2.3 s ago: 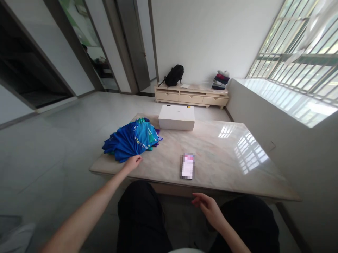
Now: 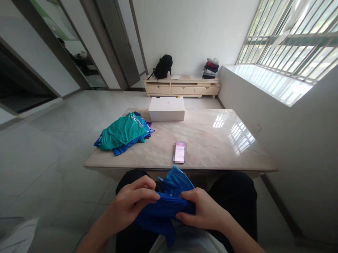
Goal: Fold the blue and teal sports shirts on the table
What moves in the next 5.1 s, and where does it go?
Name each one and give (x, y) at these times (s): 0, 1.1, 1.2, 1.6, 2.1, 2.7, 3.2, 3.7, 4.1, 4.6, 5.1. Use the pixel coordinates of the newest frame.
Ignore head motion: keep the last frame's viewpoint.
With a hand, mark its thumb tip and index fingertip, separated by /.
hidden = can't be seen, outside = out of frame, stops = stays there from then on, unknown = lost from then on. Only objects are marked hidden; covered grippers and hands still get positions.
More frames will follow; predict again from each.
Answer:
blue sports shirt: (165, 206) (198, 183) (198, 184) (197, 196) (195, 192) (191, 178) stops
left hand: (150, 195)/(159, 200) (165, 194)/(176, 184) (167, 199)/(177, 182) (189, 217)/(188, 190) (204, 206)/(198, 211) (201, 189)/(201, 199) (201, 188)/(201, 197) stops
right hand: (179, 217)/(184, 215) (228, 177)/(223, 173) (224, 179)/(219, 173) (204, 187)/(201, 188) (185, 150)/(184, 145) (186, 149)/(184, 145) (184, 151)/(181, 150) (185, 151)/(182, 151) (185, 149)/(184, 147) (185, 150)/(182, 150) (185, 149)/(184, 145)

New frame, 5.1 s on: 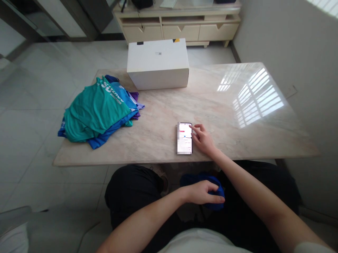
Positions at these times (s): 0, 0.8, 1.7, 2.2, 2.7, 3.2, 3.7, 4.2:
blue sports shirt: (211, 190) (211, 189) (213, 190) (213, 197) (223, 222) (222, 252) outside outside
left hand: (226, 203)/(220, 203) (226, 201)/(217, 200) (227, 202)/(218, 201) (229, 211)/(218, 208) (240, 243)/(224, 231) outside/(217, 243) outside outside
right hand: (192, 134)/(189, 127) (190, 134)/(188, 128) (192, 134)/(188, 131) (191, 147)/(186, 145) (201, 168)/(192, 166) (240, 220)/(240, 209) outside/(273, 226) outside/(264, 247)

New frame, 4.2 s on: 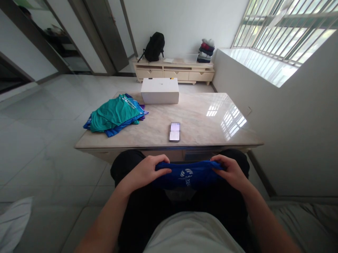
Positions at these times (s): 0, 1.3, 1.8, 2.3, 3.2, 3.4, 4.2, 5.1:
blue sports shirt: (187, 174) (182, 149) (191, 149) (189, 149) (191, 150) (190, 153) (182, 150) (182, 150)
left hand: (172, 171)/(169, 168) (182, 143)/(187, 149) (188, 147)/(191, 149) (184, 145)/(189, 143) (186, 146)/(194, 139) (187, 147)/(195, 143) (181, 147)/(181, 145) (181, 147)/(183, 144)
right hand: (211, 169)/(210, 163) (192, 138)/(189, 141) (187, 139)/(186, 139) (191, 143)/(188, 141) (192, 143)/(189, 139) (191, 146)/(187, 141) (187, 152)/(184, 150) (187, 148)/(183, 141)

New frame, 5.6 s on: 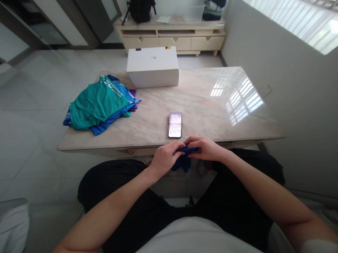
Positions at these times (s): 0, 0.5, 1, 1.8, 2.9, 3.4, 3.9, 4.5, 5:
blue sports shirt: (184, 158) (184, 159) (184, 159) (184, 155) (182, 158) (184, 151) (187, 159) (194, 151) (181, 178)
left hand: (183, 151)/(185, 148) (185, 153)/(187, 151) (184, 153)/(187, 151) (177, 150)/(182, 144) (177, 152)/(180, 151) (174, 142)/(175, 140) (186, 161)/(186, 142) (185, 155)/(190, 149) (181, 171)/(190, 158)
right hand: (190, 157)/(186, 153) (191, 158)/(194, 154) (191, 158)/(187, 151) (193, 154)/(195, 149) (193, 157)/(194, 153) (192, 153)/(195, 149) (204, 151)/(203, 148) (206, 147)/(196, 131) (200, 170)/(195, 167)

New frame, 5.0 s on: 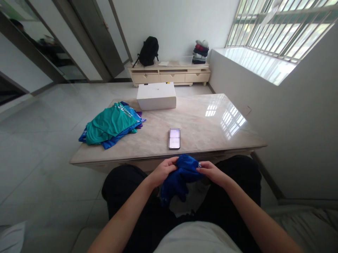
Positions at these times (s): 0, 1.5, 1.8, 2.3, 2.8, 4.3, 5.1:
blue sports shirt: (181, 177) (229, 65) (211, 125) (214, 129) (205, 123) (202, 108) (202, 108)
left hand: (180, 169)/(187, 160) (210, 72)/(212, 72) (203, 141)/(207, 141) (211, 137)/(214, 137) (203, 110)/(203, 108) (123, 124)/(124, 121) (118, 129)/(117, 127)
right hand: (196, 170)/(192, 170) (249, 54)/(249, 49) (228, 137)/(225, 138) (233, 141)/(229, 141) (212, 109)/(215, 105) (200, 110)/(199, 110) (208, 125)/(207, 123)

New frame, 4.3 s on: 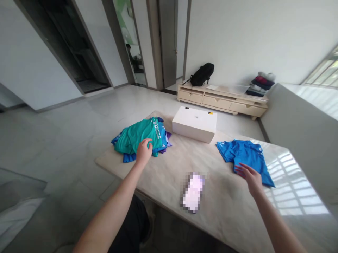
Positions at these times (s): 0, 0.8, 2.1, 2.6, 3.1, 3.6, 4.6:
teal sports shirt: (138, 136) (139, 136) (162, 197) (184, 211) outside outside outside
left hand: (150, 145)/(151, 141) (144, 146)/(144, 143) (176, 215)/(181, 215) (168, 223)/(171, 215) outside (172, 215)/(180, 238) outside/(209, 249)
right hand: (245, 167)/(242, 164) (254, 202)/(253, 195) (176, 212)/(171, 210) unknown

